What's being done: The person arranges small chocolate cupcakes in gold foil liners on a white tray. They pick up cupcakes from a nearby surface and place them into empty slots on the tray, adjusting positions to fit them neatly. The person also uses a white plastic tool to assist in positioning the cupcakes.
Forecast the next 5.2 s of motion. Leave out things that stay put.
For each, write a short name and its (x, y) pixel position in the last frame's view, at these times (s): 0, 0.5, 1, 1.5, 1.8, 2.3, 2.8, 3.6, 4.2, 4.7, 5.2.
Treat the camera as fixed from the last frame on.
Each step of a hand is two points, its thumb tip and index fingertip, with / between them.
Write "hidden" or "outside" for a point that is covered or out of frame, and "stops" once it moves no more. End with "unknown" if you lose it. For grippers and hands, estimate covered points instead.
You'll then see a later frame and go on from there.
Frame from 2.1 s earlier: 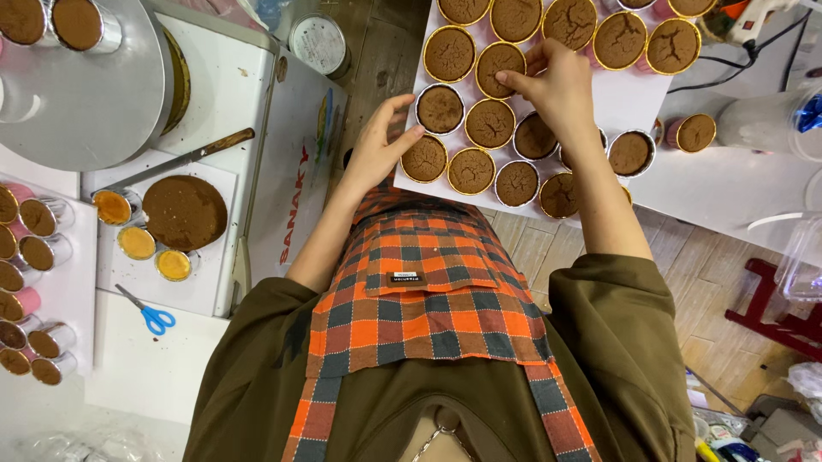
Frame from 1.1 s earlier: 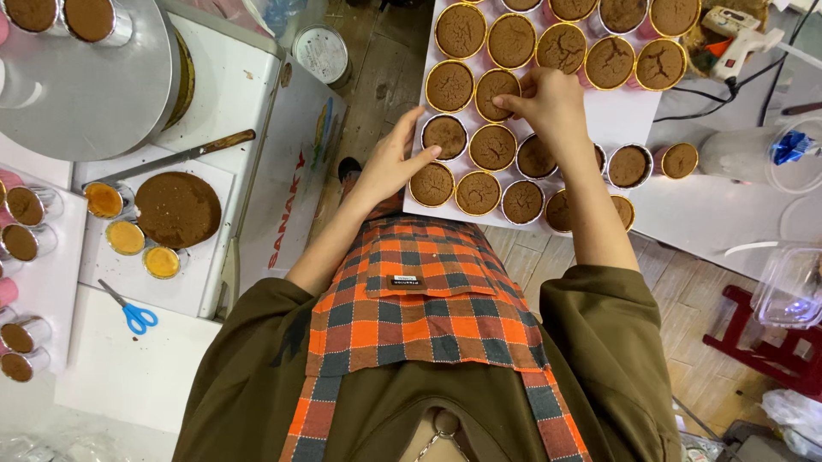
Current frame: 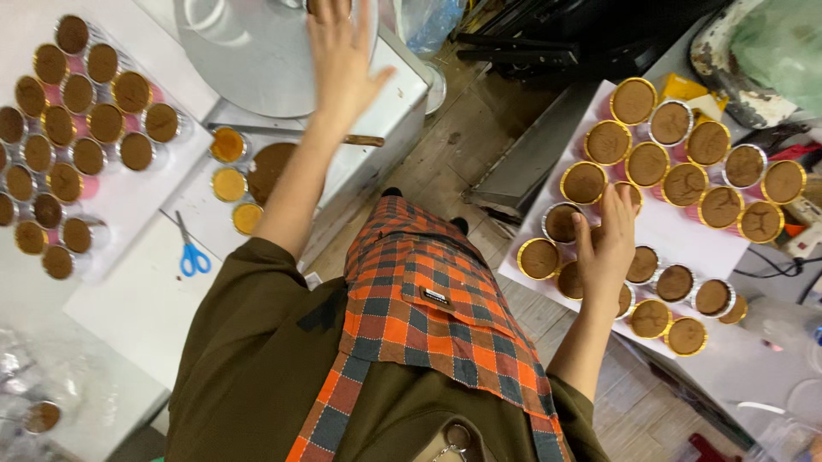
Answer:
white square tray: (649, 218) (649, 218) (649, 218) (637, 225) (641, 228) (644, 228) (646, 227) (651, 220) (631, 205) stops
chocolate cupcake in silver liner: hidden (471, 123) (575, 237) (652, 205) (639, 202) (638, 203) (647, 207) (640, 206) (636, 196) stops
chocolate cupcake in silver liner: (379, 25) (379, 25) (379, 25) (379, 25) (379, 25) (379, 25) (379, 25) (379, 25) (377, 38) (375, 49) (636, 260)
left hand: (393, 75)/outside (463, 140)/(489, 89) (544, 259)/(576, 200) (537, 226)/(537, 194) (540, 222)/(541, 193) (538, 220)/(540, 189) (539, 214)/(538, 184) (544, 212)/(546, 162) unknown
right hand: (575, 214)/(607, 185) (512, 227)/(547, 197) (585, 246)/(609, 230) (660, 214)/(679, 207) (649, 206)/(669, 206) (655, 214)/(670, 215) (640, 225)/(676, 204) (615, 219)/(664, 198) (600, 200)/(617, 180) (488, 212)/(514, 176) (566, 251)/(624, 224)

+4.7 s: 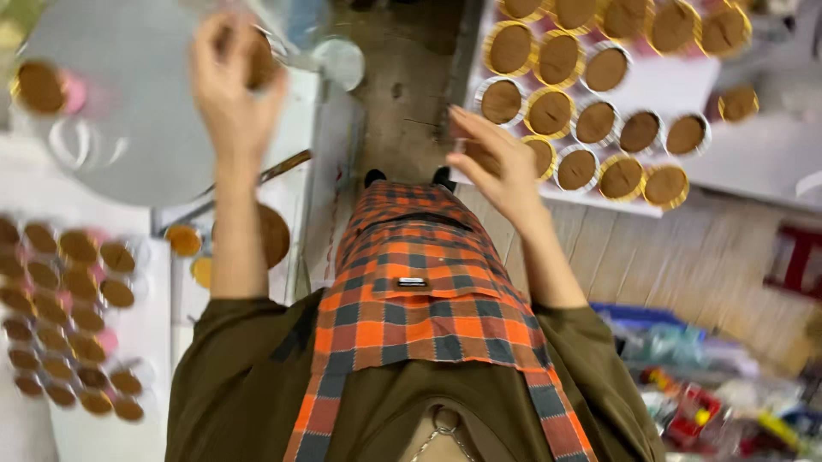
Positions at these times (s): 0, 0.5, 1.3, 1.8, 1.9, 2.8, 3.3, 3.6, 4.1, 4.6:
white square tray: (597, 83) (597, 83) (584, 91) (591, 88) (592, 88) (600, 85) (606, 83) (607, 81) (609, 82) (614, 74)
chocolate cupcake in silver liner: (253, 58) (606, 137) (686, 71) (680, 71) (679, 70) (686, 74) (690, 73) (694, 72) (682, 77) (669, 82)
left hand: (280, 82)/(253, 32) (546, 170)/(596, 123) (454, 142)/(446, 119) (457, 132)/(458, 117) (458, 131)/(458, 116) (461, 132)/(459, 114) (461, 129)/(458, 112) (457, 128)/(455, 111) (458, 121)/(454, 103) (460, 121)/(455, 100)
right hand: (452, 161)/(459, 112) (548, 160)/(594, 105) (641, 104)/(686, 58) (636, 103)/(684, 55) (635, 103)/(680, 56) (640, 98)/(681, 63) (604, 114)/(643, 68) (602, 121)/(641, 65) (591, 123)/(634, 67) (551, 124)/(593, 55)

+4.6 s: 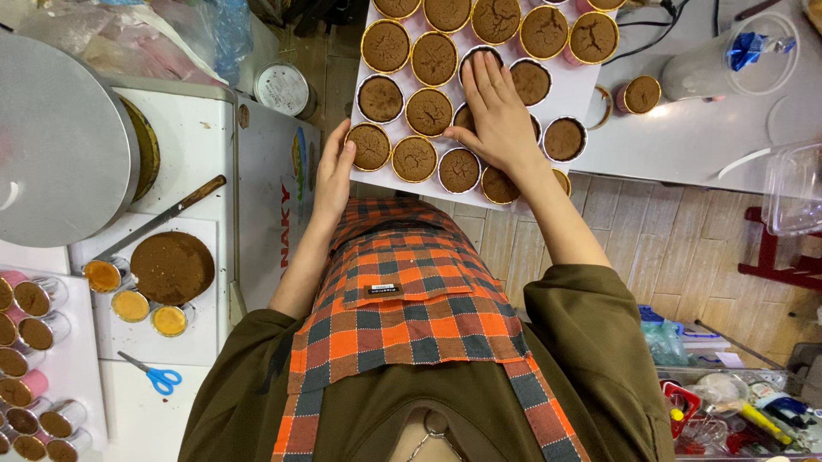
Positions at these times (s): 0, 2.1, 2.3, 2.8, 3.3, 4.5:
chocolate cupcake in pink gold-rimmed liner: hidden hidden (156, 133) (481, 204) (507, 155) (485, 133)
right hand: (442, 133)/(467, 60) (376, 209)/(376, 200) (405, 204)/(409, 185) (467, 231)/(498, 180) (488, 170)/(528, 151) outside

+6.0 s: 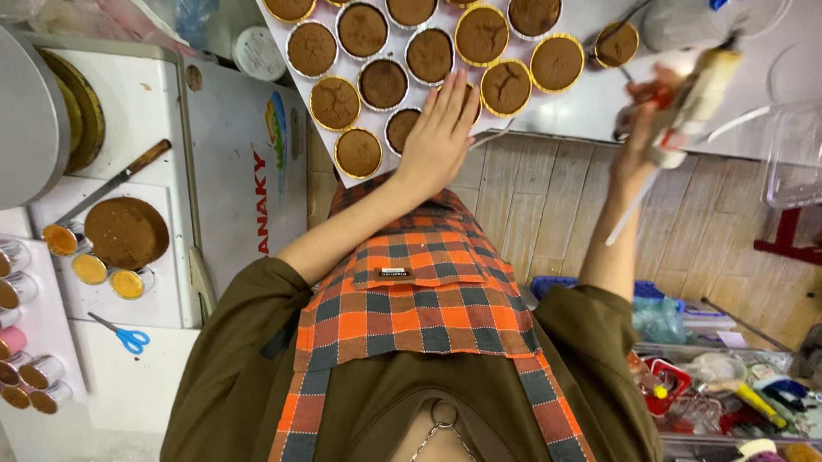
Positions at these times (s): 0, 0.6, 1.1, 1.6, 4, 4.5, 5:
white square tray: (411, 51) (411, 51) (411, 51) (411, 51) (411, 51) (403, 60) (405, 77)
chocolate cupcake in pink gold-rimmed liner: (464, 105) (468, 118) (470, 118) (475, 117) (452, 127) stops
cracked cupcake in pink gold-rimmed liner: (506, 87) (506, 87) (506, 87) (506, 87) (506, 87) (506, 87) (501, 118)
white hot glue gun: (691, 103) (523, 185) (510, 170) (511, 174) hidden hidden hidden
left hand: (465, 133)/(472, 84) (464, 144)/(472, 109) (465, 144)/(473, 108) (467, 142)/(474, 106) (324, 157)/(307, 129) (300, 138)/(309, 114) (299, 138)/(305, 113)
right hand: (647, 101)/(663, 77) (498, 202)/(518, 179) (489, 188)/(525, 184) (492, 193)/(522, 185) unknown

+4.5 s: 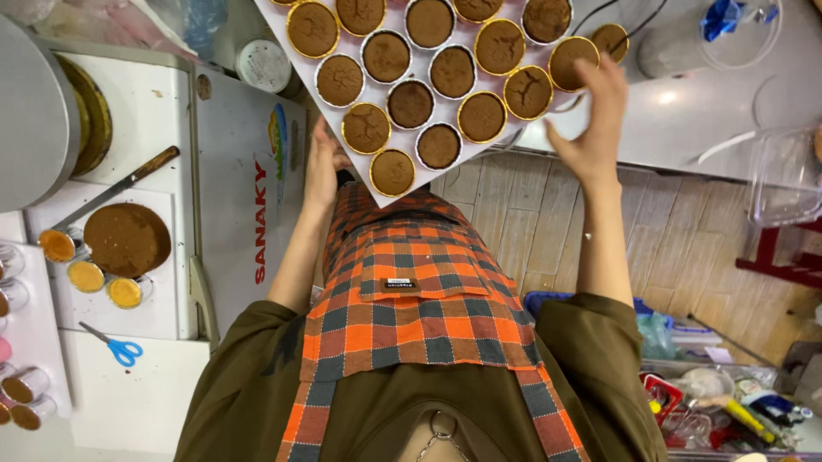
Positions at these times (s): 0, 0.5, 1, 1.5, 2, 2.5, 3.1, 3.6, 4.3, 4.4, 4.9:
white square tray: (426, 58) (427, 76) (409, 66) (409, 66) (409, 66) (409, 66) (409, 66) (409, 66) (414, 51) (410, 53) (407, 47)
cracked cupcake in pink gold-rimmed liner: (528, 92) (534, 102) (589, 130) (591, 128) (590, 121) (569, 101) stops
left hand: (318, 134)/(325, 112) (316, 133)/(321, 110) (511, 183)/(517, 129) (469, 255)/(487, 226) (415, 234)/(425, 204) (406, 246)/(418, 219) (376, 246)/(392, 223) (404, 223)/(413, 193) (411, 199)/(421, 184) (409, 197)/(419, 182) (320, 152)/(330, 128)
right hand: (549, 116)/(582, 63) (519, 127)/(551, 54) (574, 168)/(660, 86) (576, 135)/(625, 109) (585, 127)/(593, 116) (560, 111)/(513, 104) (663, 253)/(646, 249) (445, 240)/(437, 240) (408, 222)/(411, 215) (413, 221)/(415, 216) (513, 158)/(477, 157)

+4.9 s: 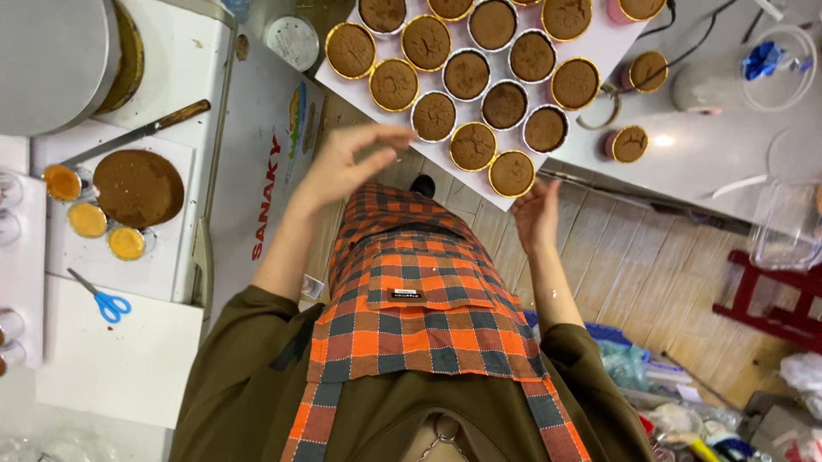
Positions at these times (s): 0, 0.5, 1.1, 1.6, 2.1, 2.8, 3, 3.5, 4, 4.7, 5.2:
white square tray: (488, 62) (474, 48) (485, 48) (483, 60) (496, 59) (449, 78) stops
chocolate cupcake in gold-rimmed liner: hidden hidden hidden hidden (409, 177) (409, 177) (409, 177) (481, 152) (611, 179) (643, 130) (643, 130)
chocolate cupcake in gold-rimmed liner: (640, 5) (640, 5) (640, 5) (640, 5) (640, 5) (640, 5) (640, 5) (326, 69) (333, 92) (470, 207) (410, 189)
left hand: (394, 154)/(407, 132) outside (383, 11)/outside (356, 86)/(322, 52) (343, 141)/(337, 128) (309, 94)/(293, 75) (314, 92)/(289, 59) (347, 102)/(302, 20) (353, 120)/(305, 54) (459, 229)/(457, 171) (413, 213)/(387, 152)
right hand: (557, 183)/(519, 176) (597, 180)/(569, 159) (586, 180)/(566, 165) (560, 178)/(542, 164) (562, 183)/(543, 166) (531, 203)/(519, 189) (491, 219)/(524, 199) (472, 157)/(548, 161) (597, 165)/(654, 189) (503, 235)/(547, 186) (600, 90)/(647, 47)

